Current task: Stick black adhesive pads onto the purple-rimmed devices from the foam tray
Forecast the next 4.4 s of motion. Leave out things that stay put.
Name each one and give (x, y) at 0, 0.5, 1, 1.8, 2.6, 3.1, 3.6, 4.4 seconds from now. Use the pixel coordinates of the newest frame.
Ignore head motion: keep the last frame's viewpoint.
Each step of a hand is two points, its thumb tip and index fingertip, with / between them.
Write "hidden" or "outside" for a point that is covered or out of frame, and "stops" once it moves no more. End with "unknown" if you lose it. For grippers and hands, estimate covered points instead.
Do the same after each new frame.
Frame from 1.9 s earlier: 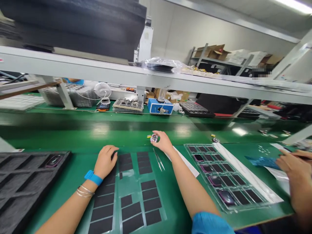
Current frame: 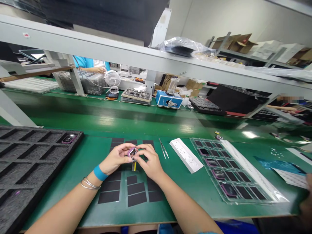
purple-rimmed device with yellow battery: (133, 153) (132, 149) (133, 152) (130, 150) (134, 160) (123, 148) stops
left hand: (133, 160)/(135, 146) (131, 151)/(132, 140) (133, 156)/(134, 145) (128, 150)/(130, 142) (137, 158)/(139, 154) (124, 144)/(124, 143) (126, 144)/(125, 143) (128, 145)/(128, 143)
right hand: (136, 156)/(135, 157) (180, 141)/(178, 141) (138, 153)/(137, 153) (135, 160)/(136, 158) (138, 153)/(135, 152) (131, 154)/(129, 156) (129, 157)/(127, 157) (133, 153)/(135, 154)

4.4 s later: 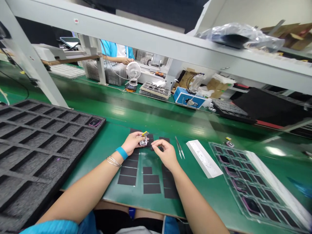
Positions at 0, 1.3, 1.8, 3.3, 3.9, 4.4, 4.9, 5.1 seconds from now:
purple-rimmed device with yellow battery: (143, 141) (148, 149) (150, 148) (146, 139) (90, 125) hidden hidden hidden
purple-rimmed device with yellow battery: (230, 144) (230, 144) (230, 144) (230, 144) (230, 144) (230, 144) (218, 137) (215, 136)
left hand: (147, 138)/(146, 135) (154, 145)/(152, 144) (153, 148)/(154, 144) (149, 145)/(149, 132) (97, 123)/(90, 116) (106, 128)/(97, 123) (154, 153)/(155, 143) (153, 150)/(155, 140)
right hand: (153, 145)/(154, 147) (151, 145)/(153, 138) (153, 143)/(150, 142) (160, 138)/(160, 135) (157, 141)/(156, 137) (160, 139)/(158, 136) (213, 133)/(211, 130) (211, 139)/(210, 135)

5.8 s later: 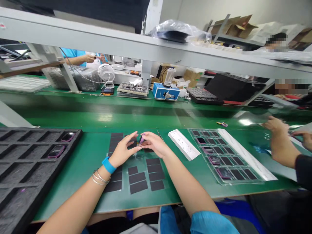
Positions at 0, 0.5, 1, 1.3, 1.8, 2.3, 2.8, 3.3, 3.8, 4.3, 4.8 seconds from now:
purple-rimmed device with yellow battery: (141, 139) (134, 142) (133, 143) (134, 143) (136, 144) (135, 143) (134, 144) (134, 142) (133, 143) (132, 147) (128, 141)
left hand: (140, 147)/(138, 132) (135, 144)/(137, 136) (134, 149)/(136, 137) (135, 149)/(137, 138) (135, 146)/(136, 137) (135, 145)/(136, 137) (136, 148)/(137, 138) (136, 145)/(136, 136) (134, 143)/(135, 136) (136, 143)/(135, 141) (131, 138)/(131, 135)
right hand: (142, 136)/(142, 136) (140, 144)/(140, 143) (137, 147)/(136, 147) (136, 148)/(136, 147) (145, 140)/(145, 141) (148, 139)/(147, 139) (140, 144)/(140, 145) (138, 145)/(139, 142) (142, 141)/(142, 136) (139, 140)/(135, 134) (138, 144)/(135, 143)

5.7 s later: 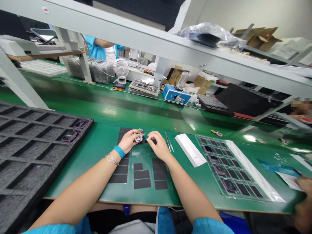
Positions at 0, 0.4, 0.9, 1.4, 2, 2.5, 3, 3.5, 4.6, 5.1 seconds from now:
purple-rimmed device with yellow battery: (139, 137) (142, 143) (142, 144) (142, 145) (144, 145) (144, 141) (145, 142) (142, 137) (138, 136) (67, 139)
left hand: (142, 135)/(141, 132) (148, 141)/(146, 138) (148, 142)/(146, 140) (147, 141)/(145, 139) (147, 144)/(147, 141) (146, 141)/(146, 135) (149, 144)/(150, 139) (141, 137)/(144, 131) (140, 139)/(138, 130) (73, 142)/(67, 135)
right hand: (148, 140)/(148, 142) (145, 145)/(148, 145) (144, 146)/(147, 144) (144, 143)/(148, 136) (147, 140)/(145, 139) (144, 144)/(144, 139) (144, 147)/(145, 135) (151, 138)/(152, 132) (150, 140)/(149, 135) (148, 141)/(147, 137)

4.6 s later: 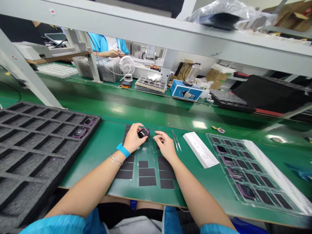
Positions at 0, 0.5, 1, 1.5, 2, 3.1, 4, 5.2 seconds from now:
purple-rimmed device with yellow battery: (143, 133) (79, 134) hidden hidden hidden (69, 145) stops
purple-rimmed device with yellow battery: (221, 131) (221, 131) (221, 131) (221, 131) (214, 127) (153, 139) (152, 140) (150, 139)
left hand: (146, 137)/(143, 127) (82, 138)/(76, 132) unknown
right hand: (155, 137)/(154, 133) (153, 139)/(152, 134) (154, 139)/(152, 134) (184, 122)/(182, 118) (210, 125)/(212, 124) (155, 138)/(154, 136) (154, 138)/(152, 139) (150, 143)/(150, 143)

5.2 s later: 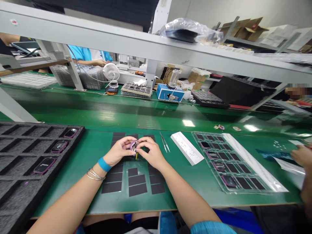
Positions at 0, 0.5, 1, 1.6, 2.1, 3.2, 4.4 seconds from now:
purple-rimmed device with yellow battery: (134, 146) (137, 145) (136, 146) (135, 146) (135, 146) (137, 149) (136, 153)
left hand: (136, 153)/(136, 140) (136, 149)/(136, 139) (137, 151)/(136, 139) (137, 151)/(136, 140) (138, 152)/(136, 140) (138, 152)/(139, 143) (137, 153)/(140, 146)
right hand: (137, 149)/(137, 150) (174, 134)/(172, 134) (140, 145)/(139, 146) (141, 146)/(139, 147) (140, 146)/(139, 147) (139, 146)/(137, 148) (140, 145)/(136, 142)

